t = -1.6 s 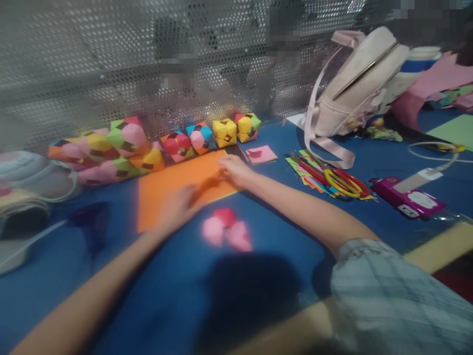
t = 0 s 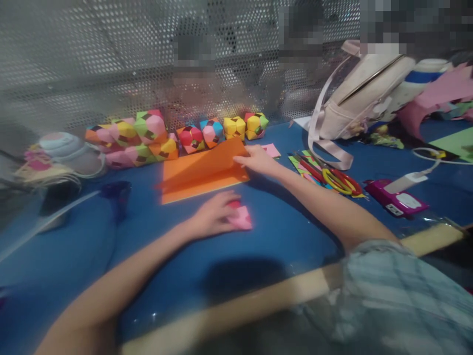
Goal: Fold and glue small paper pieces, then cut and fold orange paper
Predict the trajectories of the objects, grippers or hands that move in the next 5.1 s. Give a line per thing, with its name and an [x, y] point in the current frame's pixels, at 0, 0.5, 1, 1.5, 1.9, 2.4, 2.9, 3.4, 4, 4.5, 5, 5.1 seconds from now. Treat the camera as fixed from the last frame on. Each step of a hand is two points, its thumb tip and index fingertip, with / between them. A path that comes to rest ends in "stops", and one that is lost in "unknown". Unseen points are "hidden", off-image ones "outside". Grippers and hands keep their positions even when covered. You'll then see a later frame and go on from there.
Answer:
orange paper sheet: [207, 167] [258, 159] [268, 158] [244, 207] [253, 219] [261, 200] [263, 223] [251, 221] stops
pink and red folded paper flower: [234, 206] [222, 196] [185, 154] [188, 158] [190, 157] [181, 164] [181, 164] [188, 165] [196, 167] [206, 160] stops
small folded paper petal: [242, 219] [232, 201] [213, 178] [196, 159] [196, 159] [196, 159] [196, 159] [196, 159] [212, 157] [226, 155] stops
left hand: [238, 227]/[237, 219] [221, 206]/[224, 205] [194, 157]/[194, 160] [186, 156]/[196, 158] [194, 156]/[196, 159] [220, 190]/[224, 180] [221, 193]/[235, 185] unknown
right hand: [235, 158]/[233, 160] [294, 167]/[294, 164] [299, 174]/[296, 170] [293, 206]/[278, 214] [290, 203]/[280, 206] [302, 189]/[291, 188] [291, 178]/[288, 181] [210, 163]/[203, 162] [212, 154]/[210, 159] [235, 180]/[235, 179] [254, 193]/[249, 180] [256, 193]/[250, 180]

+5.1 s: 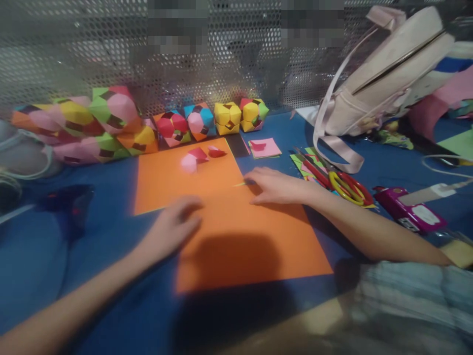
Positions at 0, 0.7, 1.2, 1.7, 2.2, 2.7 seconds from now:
orange paper sheet: [248, 235] [241, 222] [255, 223] [252, 219] [251, 210] [252, 212]
left hand: [199, 217]/[202, 209] [191, 209]/[179, 187] [199, 215]/[202, 202] [191, 215]/[199, 203] [183, 217]/[190, 215] [179, 213]/[184, 215]
right hand: [253, 202]/[246, 184] [253, 189]/[254, 187] [218, 186]/[210, 183] [239, 203]/[233, 209] [253, 222]/[244, 225] [254, 223]/[245, 224]

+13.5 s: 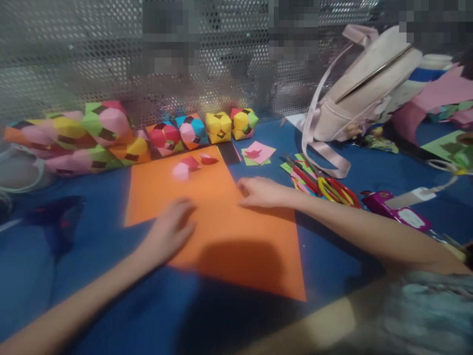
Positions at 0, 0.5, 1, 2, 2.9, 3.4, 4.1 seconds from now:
orange paper sheet: [240, 237] [242, 242] [245, 249] [255, 218] [252, 225] [262, 222] [266, 227]
left hand: [193, 220]/[195, 209] [201, 207]/[201, 196] [197, 206]/[193, 187] [195, 219]/[207, 203] [186, 207]/[193, 197] [183, 207]/[185, 208] [183, 203]/[183, 208]
right hand: [240, 204]/[241, 193] [236, 202]/[236, 199] [221, 200]/[207, 184] [244, 216]/[236, 222] [244, 214]/[237, 218] [251, 219]/[243, 222] [250, 230]/[246, 232]

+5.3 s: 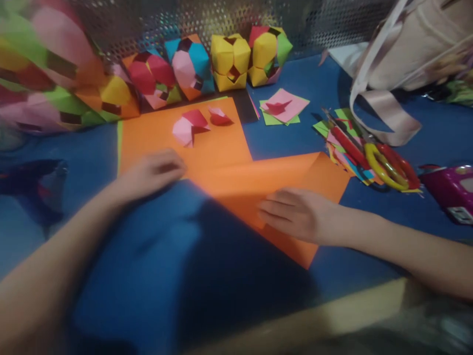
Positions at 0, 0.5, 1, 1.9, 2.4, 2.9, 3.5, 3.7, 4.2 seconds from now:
right hand: [270, 220]/[264, 218] [268, 221]/[262, 219] [268, 221]/[263, 219] [269, 232]/[264, 227] unknown

